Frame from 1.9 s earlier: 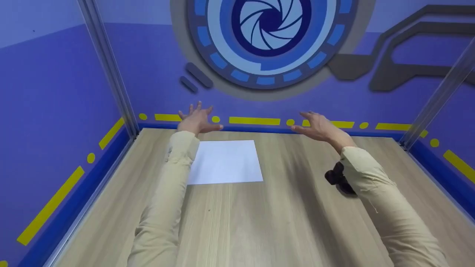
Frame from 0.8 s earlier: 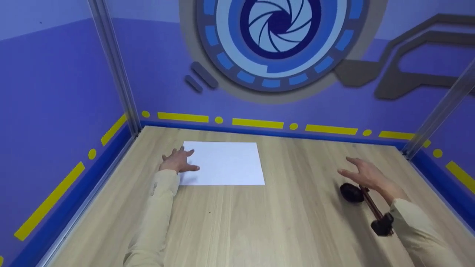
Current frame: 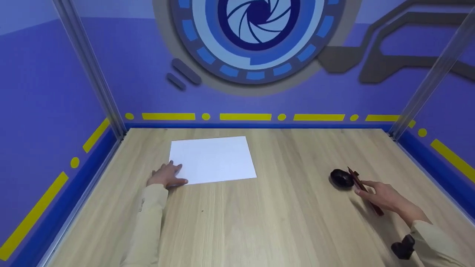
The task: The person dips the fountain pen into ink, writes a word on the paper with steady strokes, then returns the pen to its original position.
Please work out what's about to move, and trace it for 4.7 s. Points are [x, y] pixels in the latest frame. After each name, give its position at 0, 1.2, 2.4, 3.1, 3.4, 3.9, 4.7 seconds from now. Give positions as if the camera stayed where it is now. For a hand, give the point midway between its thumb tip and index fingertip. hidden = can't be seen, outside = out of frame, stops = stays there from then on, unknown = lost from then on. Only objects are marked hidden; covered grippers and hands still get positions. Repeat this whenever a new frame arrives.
white sheet of paper: [212, 159] [246, 175] [259, 186] [274, 202] [277, 204] stops
dark red fountain pen: [366, 192] [364, 184] [370, 177] [371, 168] [367, 166] [364, 163] [367, 167]
left hand: [186, 174] [221, 188] [228, 194] [241, 209] [242, 210] [243, 208] [246, 212]
right hand: [359, 189] [364, 193] [369, 181] [368, 172] [363, 170] [356, 170] [354, 172]

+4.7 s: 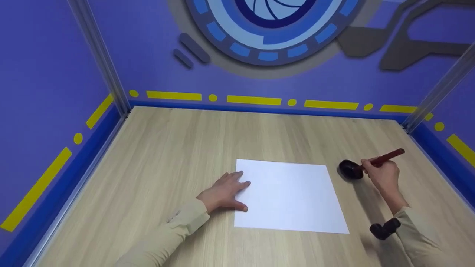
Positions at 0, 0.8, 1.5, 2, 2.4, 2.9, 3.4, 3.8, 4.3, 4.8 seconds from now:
dark red fountain pen: [380, 160] [300, 151] [278, 159] [282, 159] [287, 160] [293, 160] [300, 162] [305, 163] [311, 163] [314, 164]
right hand: [365, 164] [292, 156] [270, 164] [275, 165] [279, 165] [284, 165] [291, 166] [296, 167] [302, 167] [305, 167]

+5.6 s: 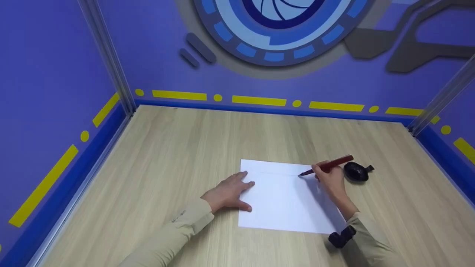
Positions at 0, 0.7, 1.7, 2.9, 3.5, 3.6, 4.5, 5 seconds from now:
dark red fountain pen: [326, 166] [333, 168] [343, 169] [353, 172] [355, 173] [356, 172] [353, 166] [311, 155]
right hand: [316, 169] [322, 170] [332, 170] [342, 173] [344, 173] [345, 173] [340, 167] [304, 160]

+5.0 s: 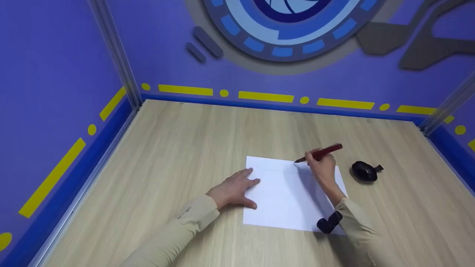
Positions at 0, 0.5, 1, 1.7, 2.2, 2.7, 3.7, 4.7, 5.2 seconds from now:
dark red fountain pen: [318, 154] [317, 155] [319, 159] [320, 163] [322, 166] [323, 171] [323, 175] [323, 181] [322, 183]
right hand: [311, 158] [308, 159] [309, 161] [311, 165] [312, 168] [313, 172] [313, 177] [312, 182] [311, 184]

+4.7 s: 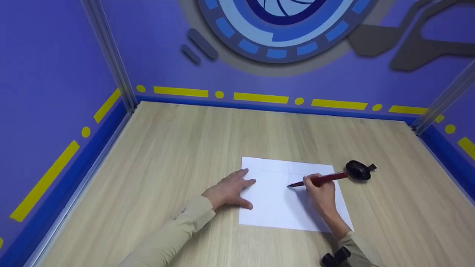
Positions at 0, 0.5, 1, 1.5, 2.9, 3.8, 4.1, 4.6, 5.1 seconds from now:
dark red fountain pen: [318, 180] [317, 183] [317, 185] [317, 187] [315, 193] [314, 199] [313, 201] [311, 204] [309, 206]
right hand: [307, 182] [306, 184] [306, 186] [306, 188] [303, 195] [302, 200] [301, 202] [299, 205] [297, 208]

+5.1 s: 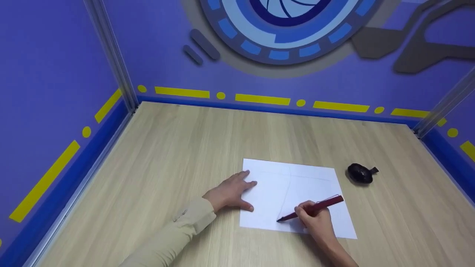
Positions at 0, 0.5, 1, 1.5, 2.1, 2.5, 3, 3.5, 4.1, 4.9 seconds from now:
dark red fountain pen: [310, 209] [309, 211] [308, 210] [325, 181] [319, 166] [319, 168] [320, 170] [322, 173] [324, 175] [327, 177]
right hand: [298, 211] [297, 212] [297, 212] [313, 182] [309, 168] [309, 170] [311, 173] [313, 175] [314, 177] [316, 179]

